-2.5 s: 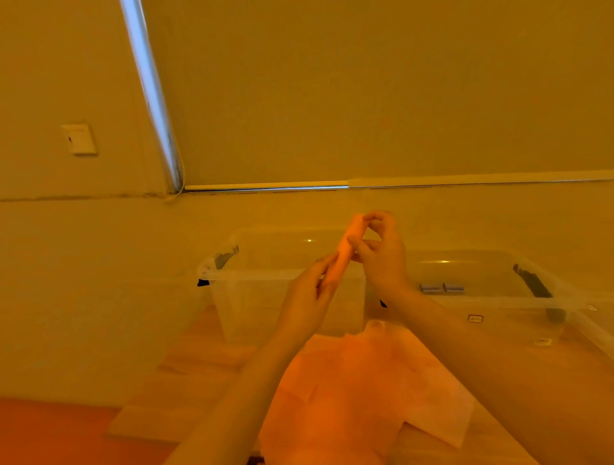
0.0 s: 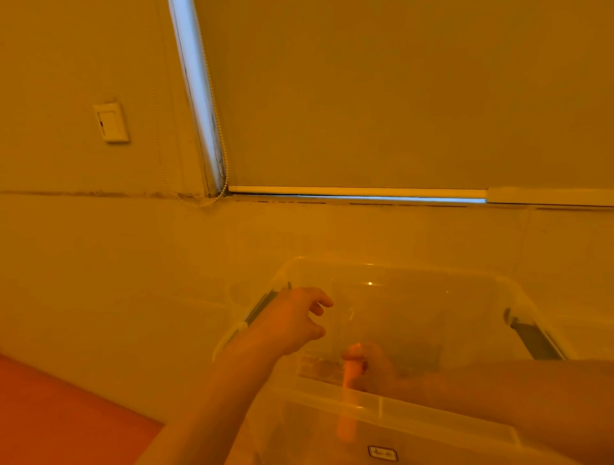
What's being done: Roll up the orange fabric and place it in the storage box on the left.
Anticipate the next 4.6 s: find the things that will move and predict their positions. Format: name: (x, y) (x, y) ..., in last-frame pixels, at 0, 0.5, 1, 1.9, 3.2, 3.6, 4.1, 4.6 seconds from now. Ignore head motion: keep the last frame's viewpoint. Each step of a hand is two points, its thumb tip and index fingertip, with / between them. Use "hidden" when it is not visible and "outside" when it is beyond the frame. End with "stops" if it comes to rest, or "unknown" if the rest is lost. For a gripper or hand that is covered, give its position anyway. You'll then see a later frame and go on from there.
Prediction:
right hand: (347, 384)/(342, 364) (341, 350)/(333, 319) (406, 299)/(402, 256) outside outside outside outside outside

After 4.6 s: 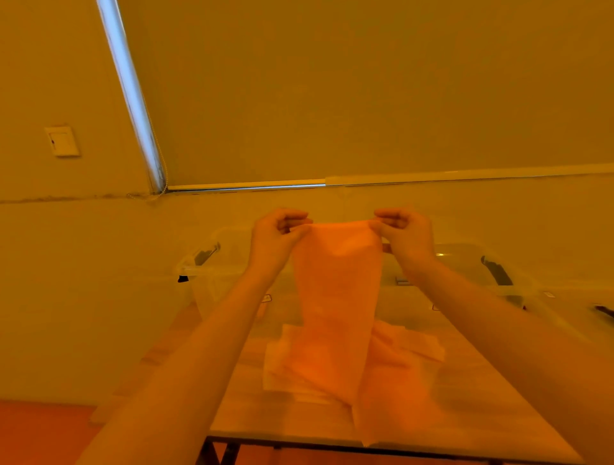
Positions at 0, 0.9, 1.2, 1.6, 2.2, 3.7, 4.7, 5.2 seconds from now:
long orange fabric strip: (336, 307) (329, 278) (322, 286) (318, 262) (323, 312) (319, 311) stops
left hand: (306, 226)/(304, 213) (295, 190)/(295, 179) (290, 213)/(290, 205) (284, 185)/(288, 178) (283, 248)/(287, 236) (304, 308)/(302, 295) (293, 332)/(298, 308) (288, 306)/(292, 300)
right hand: (372, 222)/(374, 211) (351, 185)/(350, 175) (338, 208)/(337, 199) (331, 181)/(330, 174) (327, 225)/(329, 216) (340, 307)/(342, 298) (337, 328)/(332, 310) (345, 302)/(342, 291)

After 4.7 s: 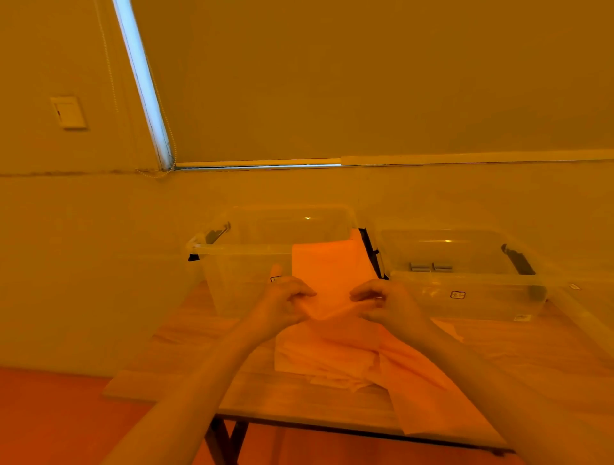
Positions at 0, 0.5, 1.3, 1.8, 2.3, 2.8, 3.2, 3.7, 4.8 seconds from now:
long orange fabric strip: (332, 292) (335, 290) (328, 239) (329, 254) (326, 275) (326, 283) (326, 283) (326, 293) (326, 297)
left hand: (307, 315)/(313, 291) (304, 289)/(308, 282) (294, 172)/(297, 167) (300, 195)/(302, 193) (306, 235)/(309, 223) (284, 246)/(277, 234) (302, 302)/(303, 288) (303, 321)/(306, 305) (318, 367)/(320, 355)
right hand: (354, 313)/(349, 294) (364, 286)/(362, 275) (354, 168)/(353, 157) (350, 193)/(349, 186) (355, 221)/(359, 213) (367, 268)/(369, 261) (355, 288)/(355, 281) (355, 313)/(358, 300) (355, 324)/(359, 303)

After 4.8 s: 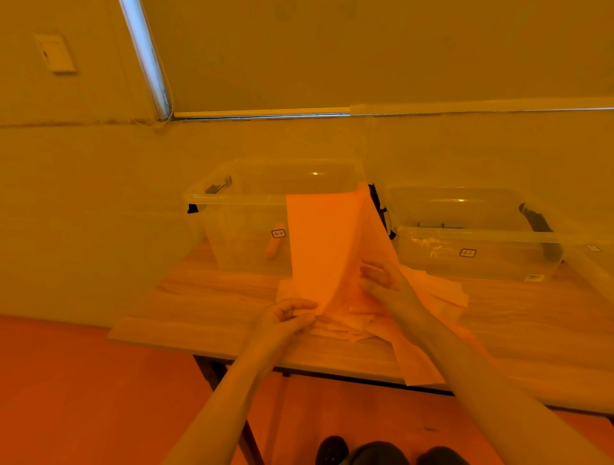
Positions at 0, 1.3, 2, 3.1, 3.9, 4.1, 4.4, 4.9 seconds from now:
long orange fabric strip: (328, 249) (337, 256) stops
left hand: (317, 317)/(320, 306) (317, 330)/(318, 315) (316, 313)/(318, 320) (317, 314)/(315, 327) (312, 321)/(299, 320) (310, 323)/(310, 318) (311, 332)/(318, 318) (312, 319)/(317, 316)
right hand: (358, 277)/(363, 257) (376, 320)/(371, 298) (384, 312)/(378, 315) (385, 316)/(381, 316) (387, 321)/(382, 315) (387, 321)/(381, 314) (385, 325)/(382, 312) (391, 318)/(385, 314)

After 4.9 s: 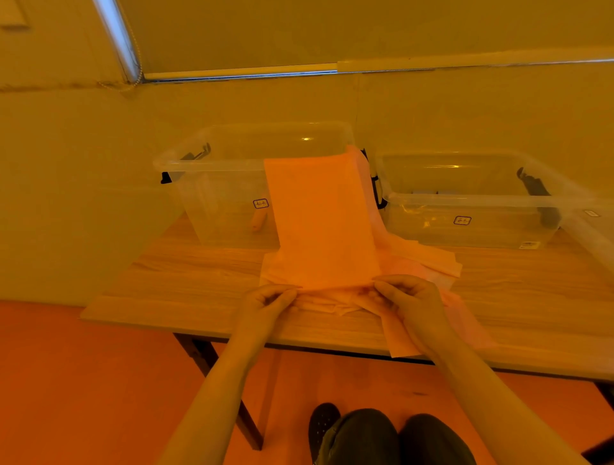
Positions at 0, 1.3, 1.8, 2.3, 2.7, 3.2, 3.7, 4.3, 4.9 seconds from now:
left hand: (295, 289)/(300, 286) (292, 292)/(297, 286) (295, 295)/(297, 284) (289, 289)/(294, 287) (284, 288)/(287, 280) (284, 294)/(290, 293) (282, 296)/(287, 295) stops
right hand: (377, 285)/(371, 282) (374, 285)/(373, 283) (371, 288)/(367, 277) (370, 285)/(365, 284) (358, 283)/(355, 274) (360, 282)/(361, 273) (360, 286)/(357, 285) (354, 293)/(355, 282) (360, 288)/(358, 281)

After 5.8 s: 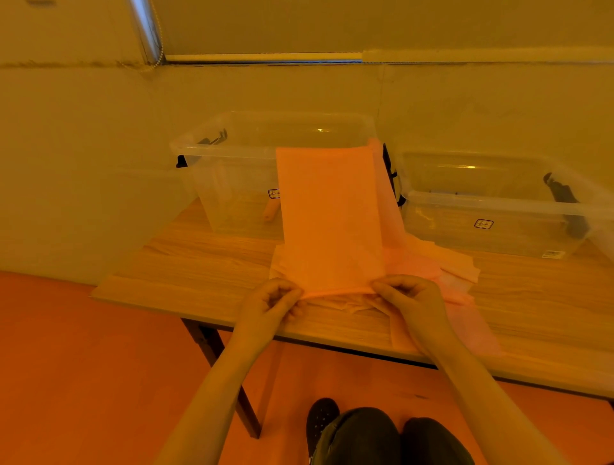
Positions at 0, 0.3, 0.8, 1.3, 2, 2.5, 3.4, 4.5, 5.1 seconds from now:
right hand: (375, 287)/(372, 284) (375, 289)/(371, 288) (370, 292)/(371, 286) (367, 295)/(368, 284) (367, 295)/(368, 289) (369, 289)/(367, 286) (364, 298)/(366, 289) (367, 292)/(368, 285) (371, 290)/(373, 285)

